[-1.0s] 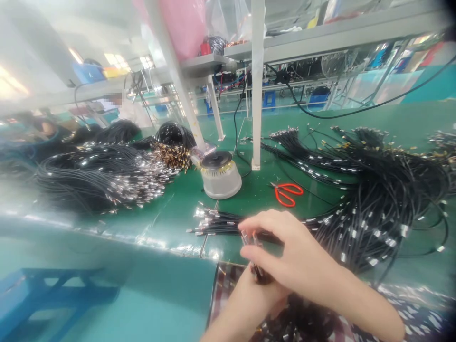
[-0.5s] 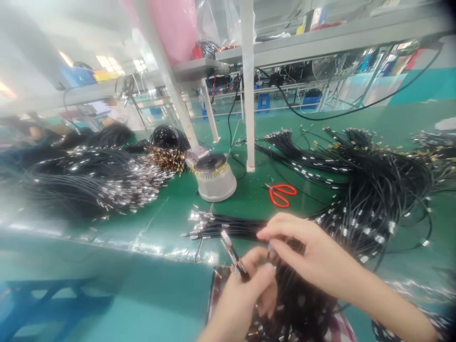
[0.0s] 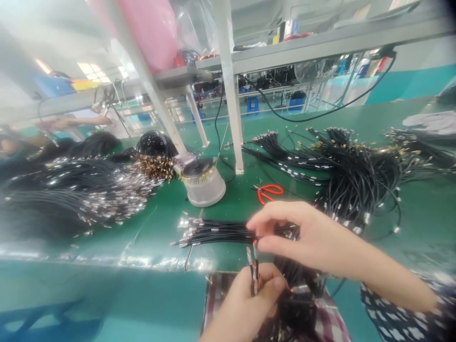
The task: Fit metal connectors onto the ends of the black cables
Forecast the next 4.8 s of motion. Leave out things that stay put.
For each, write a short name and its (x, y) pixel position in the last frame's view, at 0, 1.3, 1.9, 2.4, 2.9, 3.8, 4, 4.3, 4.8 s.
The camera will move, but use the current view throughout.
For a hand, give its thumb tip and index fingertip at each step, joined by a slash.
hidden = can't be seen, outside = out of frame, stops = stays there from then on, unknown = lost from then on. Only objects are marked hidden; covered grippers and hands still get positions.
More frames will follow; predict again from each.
red-handled scissors: (268, 193) (268, 193) (264, 198) (372, 267) (443, 337) outside (429, 334) (410, 286) (357, 253)
bunch of black cables with metal ends: (254, 271) (235, 256) (247, 258) (289, 289) (316, 334) (321, 339) (316, 331) (310, 319) (283, 298)
left hand: (285, 275)/(281, 295) (245, 250)/(252, 257) (255, 250)/(262, 268) (293, 290)/(293, 281) (312, 320)/(332, 309) (322, 330)/(334, 318) (312, 319)/(331, 312) (304, 307)/(312, 293) (287, 273)/(301, 309)
right hand: (261, 247)/(256, 245) (268, 196)/(264, 202) (264, 202)/(264, 203) (358, 279)/(363, 266) (420, 327)/(454, 332) outside (401, 339)/outside (371, 293)/(395, 302) (347, 242)/(355, 241)

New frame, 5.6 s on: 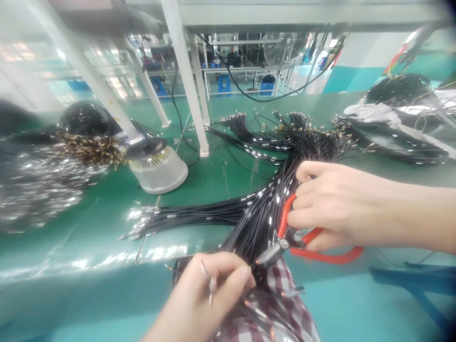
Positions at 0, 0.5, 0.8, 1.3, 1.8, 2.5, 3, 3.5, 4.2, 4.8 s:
red-handled scissors: (303, 243) (302, 245) (300, 247) (298, 248) (304, 228) (293, 247) (278, 210) (197, 208) (204, 203) (197, 207)
bunch of black cables with metal ends: (239, 290) (236, 290) (234, 288) (231, 287) (227, 284) (229, 288) (214, 267) (203, 266) (205, 265) (201, 263)
left hand: (250, 266)/(263, 288) (245, 268)/(258, 294) (245, 266)/(256, 296) (243, 266)/(254, 294) (239, 263)/(247, 291) (244, 269)/(254, 295) (233, 254)/(234, 271) (222, 260)/(218, 273) (226, 258)/(223, 270) (221, 256)/(219, 273)
right hand: (302, 226)/(322, 232) (297, 233)/(319, 234) (291, 251)/(316, 239) (293, 261)/(313, 248) (293, 241)/(306, 235) (293, 241)/(310, 240) (256, 219)/(274, 218) (180, 234)/(182, 220) (189, 238)/(195, 219) (192, 235)/(187, 217)

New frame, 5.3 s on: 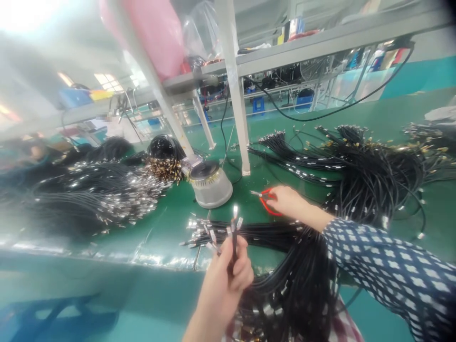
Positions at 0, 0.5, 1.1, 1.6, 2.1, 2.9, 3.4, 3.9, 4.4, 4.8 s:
bunch of black cables with metal ends: (228, 247) (227, 245) (211, 247) (220, 258) (216, 258) hidden hidden (213, 258) (219, 272) (219, 273)
single black cable with metal end: hidden (241, 239) (261, 242) (245, 264) (238, 265) hidden hidden (235, 254) (248, 270) (251, 273)
small piece of yellow tape: hidden hidden hidden hidden hidden hidden (222, 176) (215, 177) (254, 251) (252, 261)
left hand: (229, 235)/(246, 244) (237, 239)/(237, 254) (229, 242)/(232, 247) (250, 255)/(244, 259) (241, 253)/(240, 260) unknown
right hand: (263, 197)/(263, 195) (244, 231)/(242, 230) (251, 208)/(258, 215) (240, 228)/(242, 244) (225, 235)/(236, 247) (220, 171)/(222, 171) (220, 170)/(222, 169) (218, 183)/(219, 183) (252, 258)/(263, 269) (251, 265)/(259, 272)

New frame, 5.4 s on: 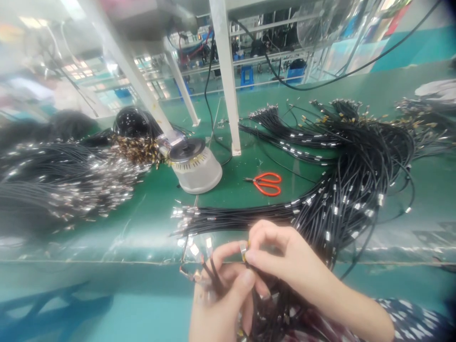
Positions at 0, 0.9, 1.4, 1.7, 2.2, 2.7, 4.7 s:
bunch of black cables with metal ends: (210, 271) (208, 269) (210, 272) (209, 272) (208, 272) (211, 267) (198, 249)
single black cable with metal end: (248, 269) (245, 282) (246, 290) (245, 291) (243, 292) (244, 281) hidden
left hand: (254, 261)/(243, 247) (256, 265)/(243, 278) (250, 260)/(249, 277) (250, 260)/(247, 282) (246, 259)/(247, 281) (245, 260)/(250, 283) (210, 231)/(219, 236)
right hand: (242, 253)/(258, 264) (249, 252)/(255, 266) (250, 251)/(258, 270) (254, 254)/(259, 273) (249, 247)/(256, 265) (243, 253)/(253, 269) outside

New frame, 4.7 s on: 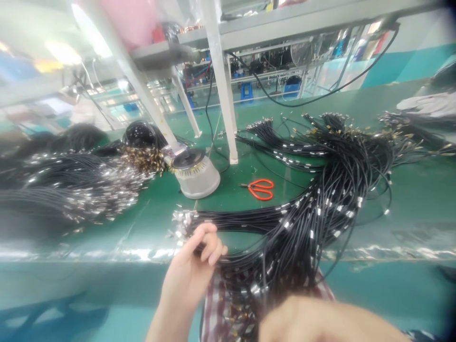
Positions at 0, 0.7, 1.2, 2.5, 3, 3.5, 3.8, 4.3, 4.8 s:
bunch of black cables with metal ends: (196, 242) (197, 246) (201, 247) (198, 249) (214, 268) (214, 276) stops
single black cable with metal end: hidden hidden hidden (210, 238) (246, 262) (250, 270) stops
small piece of yellow tape: hidden hidden hidden hidden (250, 229) (250, 259) stops
left hand: (207, 228)/(214, 231) (221, 236)/(226, 239) (229, 256)/(231, 243) (219, 240)/(218, 251) (251, 262)/(249, 264) (250, 268)/(243, 248) (252, 271)/(247, 249) stops
right hand: outside (276, 302)/(272, 308) (260, 311)/(265, 314) (238, 224)/(249, 234) (251, 236)/(255, 236) (250, 268)/(259, 244) (252, 266)/(261, 243) (250, 262)/(261, 242) (249, 259)/(262, 244)

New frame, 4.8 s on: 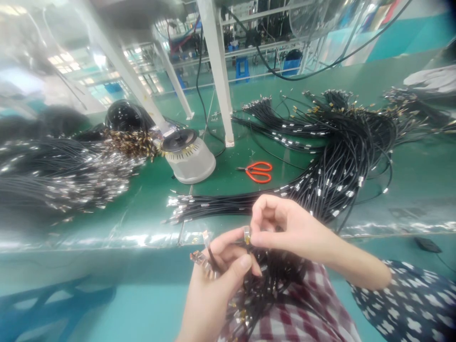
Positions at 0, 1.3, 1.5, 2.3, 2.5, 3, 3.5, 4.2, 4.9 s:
bunch of black cables with metal ends: (211, 259) (201, 252) (202, 251) (204, 252) (203, 251) (205, 250) (201, 255) (203, 242) (187, 251)
single black cable with metal end: (249, 253) (236, 261) (236, 261) (236, 266) (236, 266) (233, 264) (234, 263) (225, 250) (277, 210)
small piece of yellow tape: (248, 240) (239, 241) (239, 238) (238, 239) (236, 238) (232, 240) (232, 243) (222, 235) hidden
left hand: (250, 254)/(245, 231) (234, 239)/(230, 239) (234, 238)/(231, 235) (242, 245)/(233, 255) (240, 243)/(233, 257) (233, 240)/(235, 258) (238, 245)/(234, 254) (225, 241)/(231, 259) (208, 237)/(218, 250)
right hand: (247, 242)/(261, 227) (244, 240)/(252, 232) (246, 238)/(253, 229) (244, 236)/(253, 223) (242, 233)/(256, 222) (235, 234)/(253, 218) (233, 237)/(255, 221) (221, 225)/(222, 230) (298, 168)/(291, 177)

